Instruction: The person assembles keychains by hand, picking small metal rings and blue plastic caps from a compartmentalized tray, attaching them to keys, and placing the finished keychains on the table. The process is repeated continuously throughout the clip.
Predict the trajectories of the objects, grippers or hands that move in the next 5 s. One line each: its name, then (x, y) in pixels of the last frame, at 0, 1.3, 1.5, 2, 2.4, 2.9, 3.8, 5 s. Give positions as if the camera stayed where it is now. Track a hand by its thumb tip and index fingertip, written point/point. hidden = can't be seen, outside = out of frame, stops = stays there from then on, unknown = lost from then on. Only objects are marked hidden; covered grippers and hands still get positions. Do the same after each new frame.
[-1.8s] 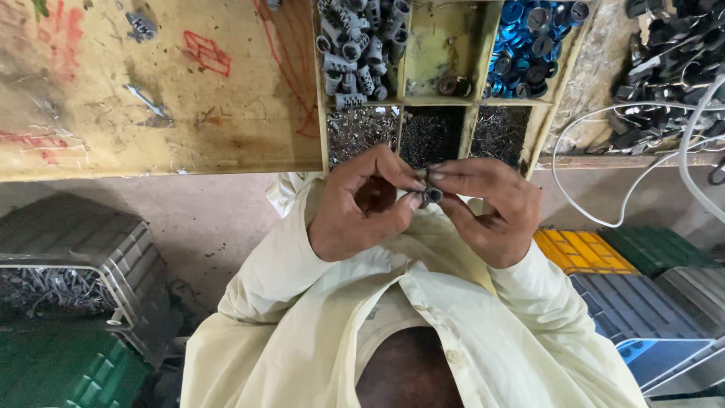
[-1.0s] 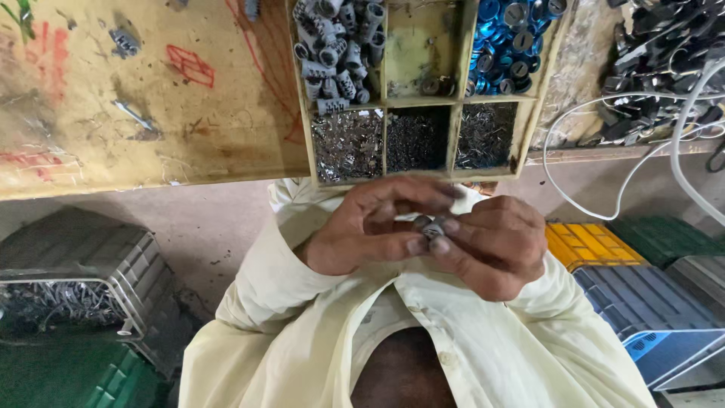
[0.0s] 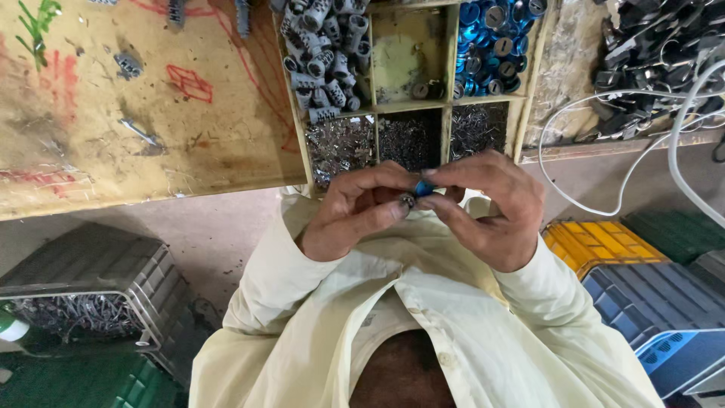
gray lock cylinder: (408, 201) (442, 218) (440, 217) (412, 199) (431, 224) hidden hidden hidden
blue cap: (424, 187) (454, 221) (451, 219) (429, 199) (447, 224) hidden hidden hidden
black-headed keys on a ring: hidden hidden hidden (470, 199) (475, 221) hidden hidden hidden
left hand: (399, 210)/(417, 191) (445, 238)/(454, 208) (438, 231)/(448, 204) (416, 212)/(426, 186) (418, 248)/(426, 190) (361, 176)/(357, 166) (368, 208)/(373, 191) (406, 232)/(409, 207)
right hand: (430, 196)/(440, 174) (583, 73)/(608, 64) (673, 41)/outside (473, 204)/(480, 185) (464, 235)/(458, 213) (446, 147)/(445, 131) (426, 177)/(431, 159) (451, 194)/(461, 178)

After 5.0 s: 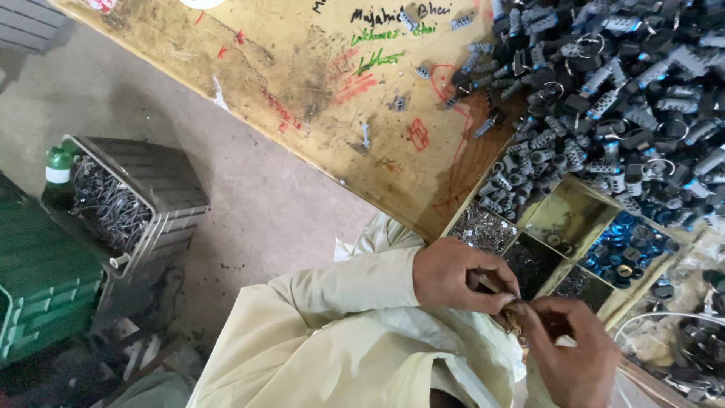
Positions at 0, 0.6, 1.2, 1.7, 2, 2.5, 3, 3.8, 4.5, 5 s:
gray lock cylinder: hidden hidden hidden hidden hidden hidden hidden (535, 280) (527, 274) (525, 264)
small metal piece: hidden hidden (548, 289) (551, 289) (555, 271) (543, 261) (484, 231) (535, 263) (528, 262) hidden
left hand: (496, 306)/(505, 293) (520, 324)/(527, 312) (538, 298)/(545, 284) (540, 293)/(550, 287) (538, 262)/(546, 276) (531, 257)/(542, 258) (480, 232)/(484, 225) (522, 277)/(525, 262) (510, 275)/(510, 258) (510, 274)/(505, 255)
right hand: (531, 311)/(545, 305) (562, 310)/(571, 308) (575, 286)/(590, 290) (583, 297)/(593, 289) (550, 283)/(578, 287) (540, 274)/(565, 278) (549, 192)/(566, 179) (531, 289)/(548, 274) (539, 277)/(550, 267) (541, 274)/(552, 267)

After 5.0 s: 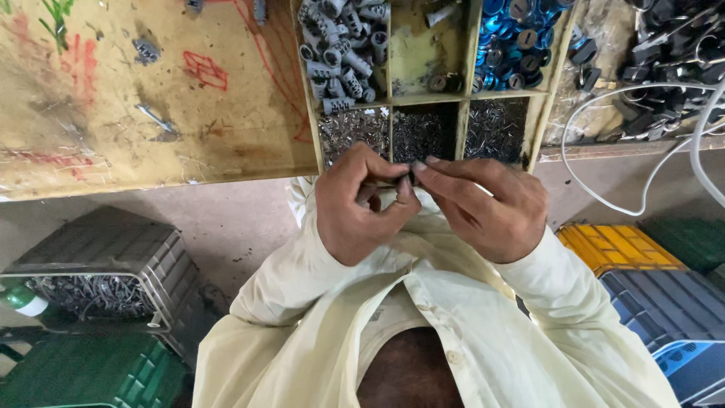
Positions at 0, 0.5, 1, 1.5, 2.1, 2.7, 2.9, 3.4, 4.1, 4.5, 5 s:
gray lock cylinder: (412, 178) (423, 214) (434, 191) (422, 220) (444, 225) hidden hidden hidden (397, 141) (419, 172) (413, 206)
blue cap: hidden hidden (518, 100) (434, 219) (455, 228) (419, 198) (403, 185) (428, 152) (427, 149) (426, 169) (418, 211)
black-headed keys on a ring: hidden hidden hidden hidden (602, 94) (542, 185) (558, 194) (527, 211) (478, 173) (452, 176) (430, 232)
left hand: (409, 193)/(391, 180) (417, 227)/(433, 199) (425, 211)/(435, 172) (424, 233)/(431, 208) (442, 238)/(452, 214) (420, 201)/(424, 183) (404, 183)/(410, 169) (395, 170)/(404, 155) (399, 182)/(401, 164) (420, 192)/(407, 172) (418, 250)/(407, 233)
right hand: (432, 179)/(433, 171) (433, 228)/(444, 224) (529, 103)/(531, 93) (451, 231)/(437, 206) (609, 113)/(626, 94) (543, 220)/(575, 200) (547, 234)/(581, 220) (503, 263)/(545, 239) (478, 202)/(505, 168) (460, 195)/(481, 150) (462, 258)/(461, 226)

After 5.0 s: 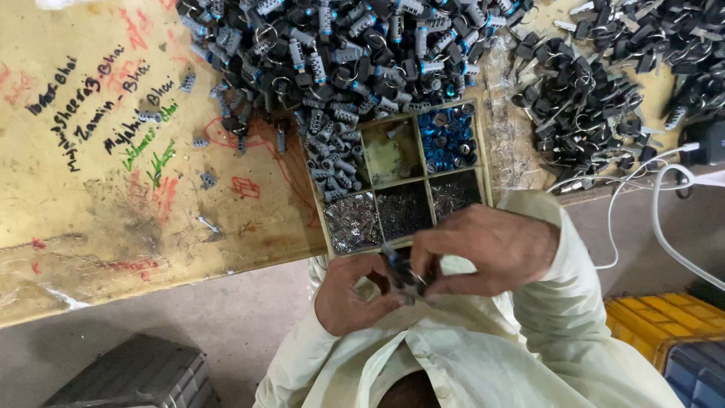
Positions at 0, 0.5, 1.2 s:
left hand: (405, 299)/(394, 286) (372, 237)/(364, 225) (361, 242)/(366, 231)
right hand: (432, 293)/(424, 267) (415, 225)/(415, 211) (408, 236)/(409, 224)

